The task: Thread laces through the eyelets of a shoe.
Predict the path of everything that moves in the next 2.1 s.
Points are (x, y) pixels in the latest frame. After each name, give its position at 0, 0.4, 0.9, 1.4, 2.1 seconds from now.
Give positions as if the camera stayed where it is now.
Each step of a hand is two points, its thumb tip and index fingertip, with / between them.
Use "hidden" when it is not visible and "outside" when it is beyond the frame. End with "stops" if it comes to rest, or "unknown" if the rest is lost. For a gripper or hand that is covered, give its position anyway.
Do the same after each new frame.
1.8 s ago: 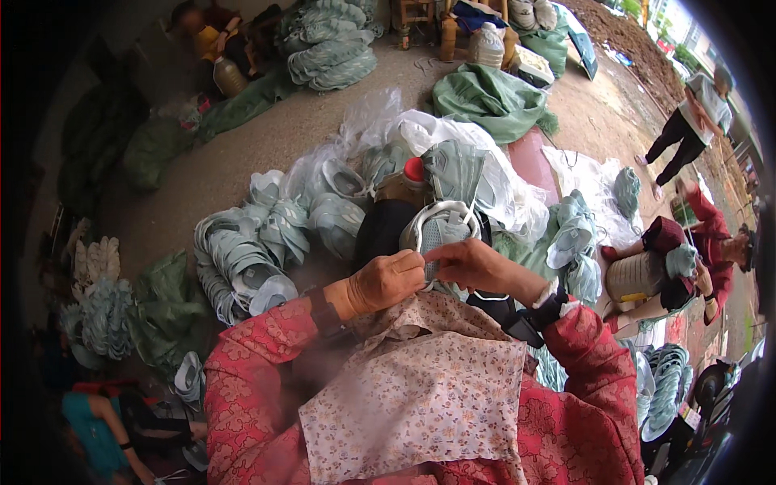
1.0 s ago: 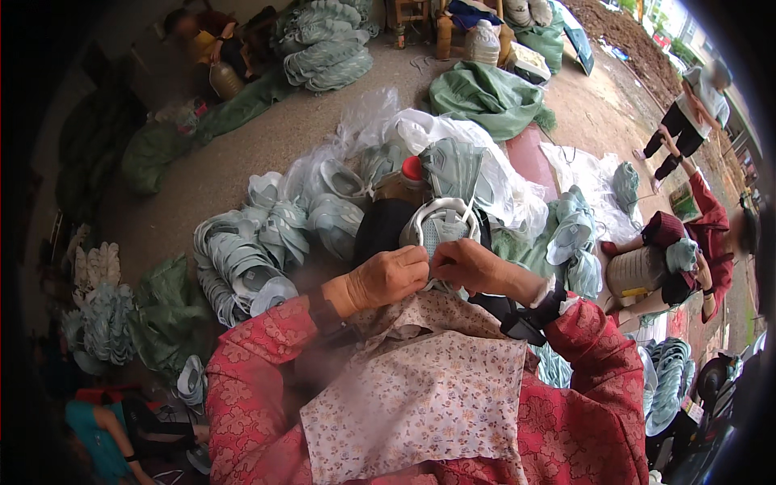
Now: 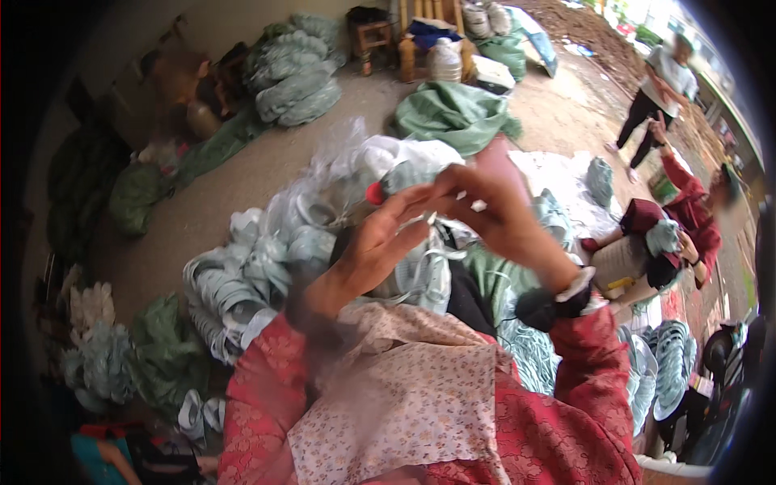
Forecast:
pale blue shoelace: (433, 236) (411, 291) (411, 293) (408, 295) (437, 201)
left hand: (426, 226)/(433, 191) (393, 237)/(397, 244) (385, 248)/(387, 255) (384, 255)/(385, 263) (433, 353)/(435, 329)
right hand: (440, 207)/(437, 199) (403, 236)/(405, 230) (393, 247)/(393, 246) (388, 247)/(388, 249) (450, 54)/(446, 73)

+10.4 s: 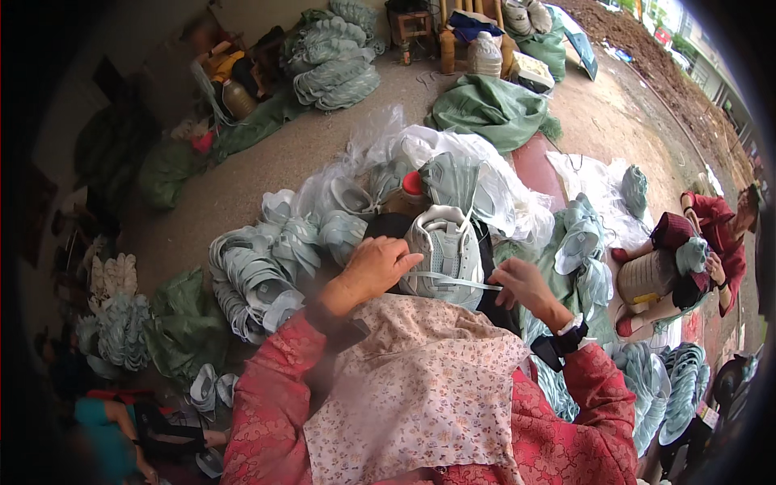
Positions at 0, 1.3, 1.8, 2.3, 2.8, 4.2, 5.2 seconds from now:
pale blue shoelace: (455, 281) (463, 358) (459, 278) (445, 278) (459, 281) (451, 285) (404, 241)
left hand: (416, 257)/(404, 257) (436, 443)/(426, 420) (190, 267)/(202, 281) (369, 255)/(374, 244) (451, 272)/(453, 260) (449, 278)/(455, 273) (234, 146)/(230, 151)
right hand: (498, 270)/(497, 276) (447, 305)/(442, 308) (715, 249)/(710, 235) (638, 274)/(636, 266) (472, 281)/(470, 282) (468, 284)/(465, 251) (458, 274)/(465, 264)

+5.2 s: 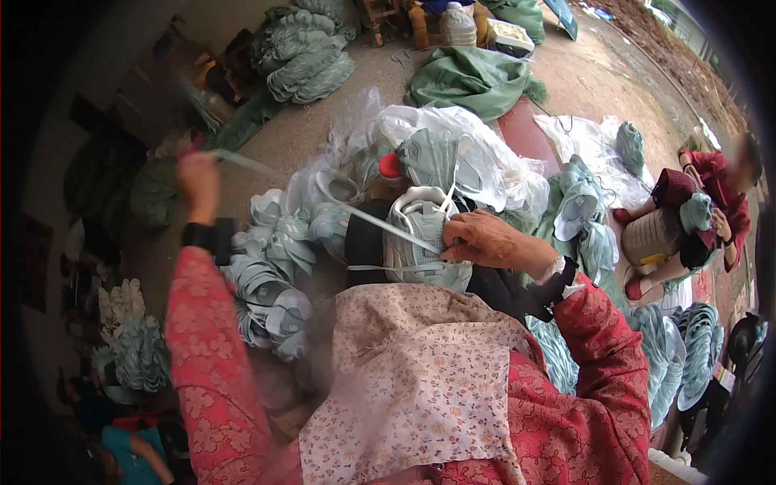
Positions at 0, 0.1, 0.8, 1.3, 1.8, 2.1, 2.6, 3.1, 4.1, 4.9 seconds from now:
pale blue shoelace: (388, 228) (343, 225) (440, 272) (424, 270) (416, 272) (421, 269) (347, 264) (292, 293) (416, 276) (419, 275)
left hand: (201, 162)/(199, 168) (169, 174)/(168, 180) (425, 260)/(422, 247) (430, 221)/(430, 212) (381, 280)/(391, 291) (345, 259)/(370, 257) (160, 261)/(164, 252) (80, 306)/(81, 309) (408, 268)/(402, 271) (406, 269)/(400, 274)
right hand: (444, 258)/(452, 247) (445, 253)/(448, 244) (461, 270)/(463, 277) (443, 237)/(441, 229) (438, 244)/(442, 234) (542, 246)/(539, 255) (577, 261)/(584, 259) (433, 271)/(428, 265) (426, 258)/(423, 252) (431, 257)/(429, 251)

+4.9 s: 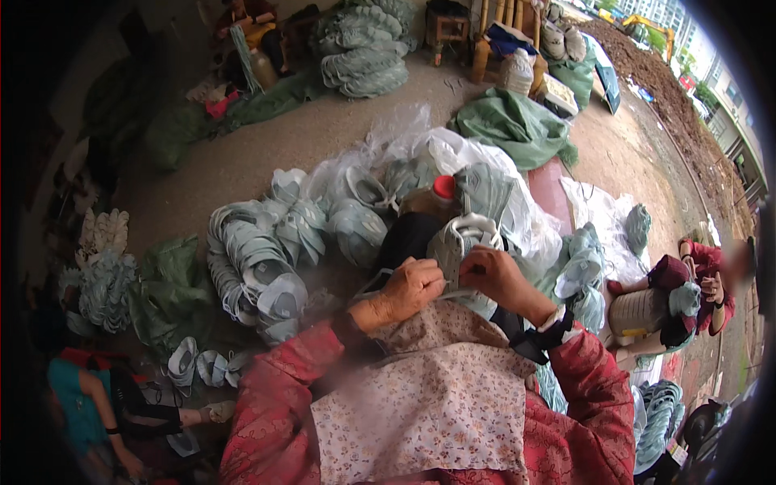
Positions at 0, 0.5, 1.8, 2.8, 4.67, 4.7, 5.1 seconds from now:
pale blue shoelace: (451, 293) (457, 292) (473, 281) (554, 283) (561, 287) (562, 284) (565, 280)
pale blue mesh shoe: (463, 257) (465, 261) (468, 266) (478, 267) (462, 258) stops
left hand: (442, 285)/(433, 288) (444, 288)/(437, 290) (448, 301)/(446, 284) (460, 311)/(468, 294) (493, 330)/(501, 321) (496, 326)/(503, 317) (498, 344)/(508, 337)
right hand: (466, 280)/(466, 274) (466, 282)/(466, 278) (524, 247)/(517, 236) (707, 263)/(705, 263) (717, 278)/(717, 261) (716, 277)/(715, 261) (697, 274)/(695, 264)

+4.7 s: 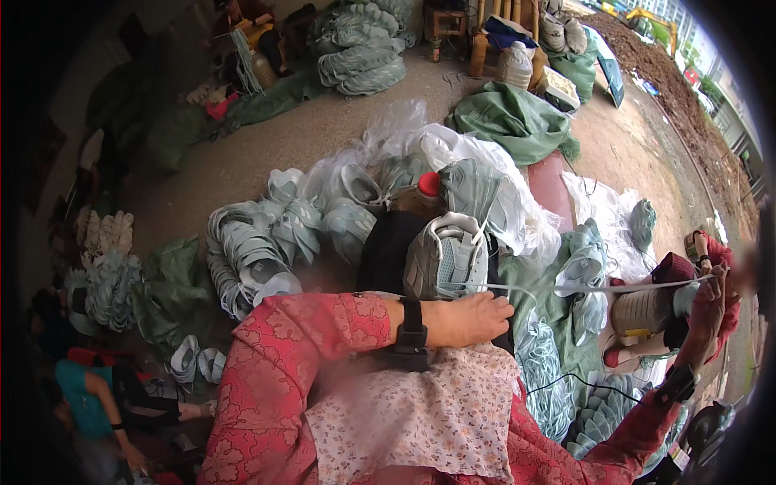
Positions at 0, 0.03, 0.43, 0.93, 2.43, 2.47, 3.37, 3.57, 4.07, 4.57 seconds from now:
pale blue shoelace: (558, 287) (559, 284) (561, 279) (406, 276) (449, 294) (449, 295) (443, 285) (427, 222) (436, 254) (440, 297)
left hand: (481, 332)/(490, 323) (484, 328)/(492, 319) (483, 348)/(495, 341) (256, 228)/(257, 220) (454, 276)/(461, 276) (453, 274)/(461, 275) (456, 261)/(455, 257) (320, 123)/(317, 123) (347, 207)/(350, 186) (436, 278)/(436, 253)
right hand: (723, 280)/(723, 262) (722, 279)/(721, 261) (702, 275)/(700, 264) (594, 248)/(589, 246) (480, 291)/(477, 261) (481, 292)/(477, 263) (479, 288)/(483, 270) (480, 282)/(482, 265) (483, 276)/(479, 263) (477, 311)/(476, 301)

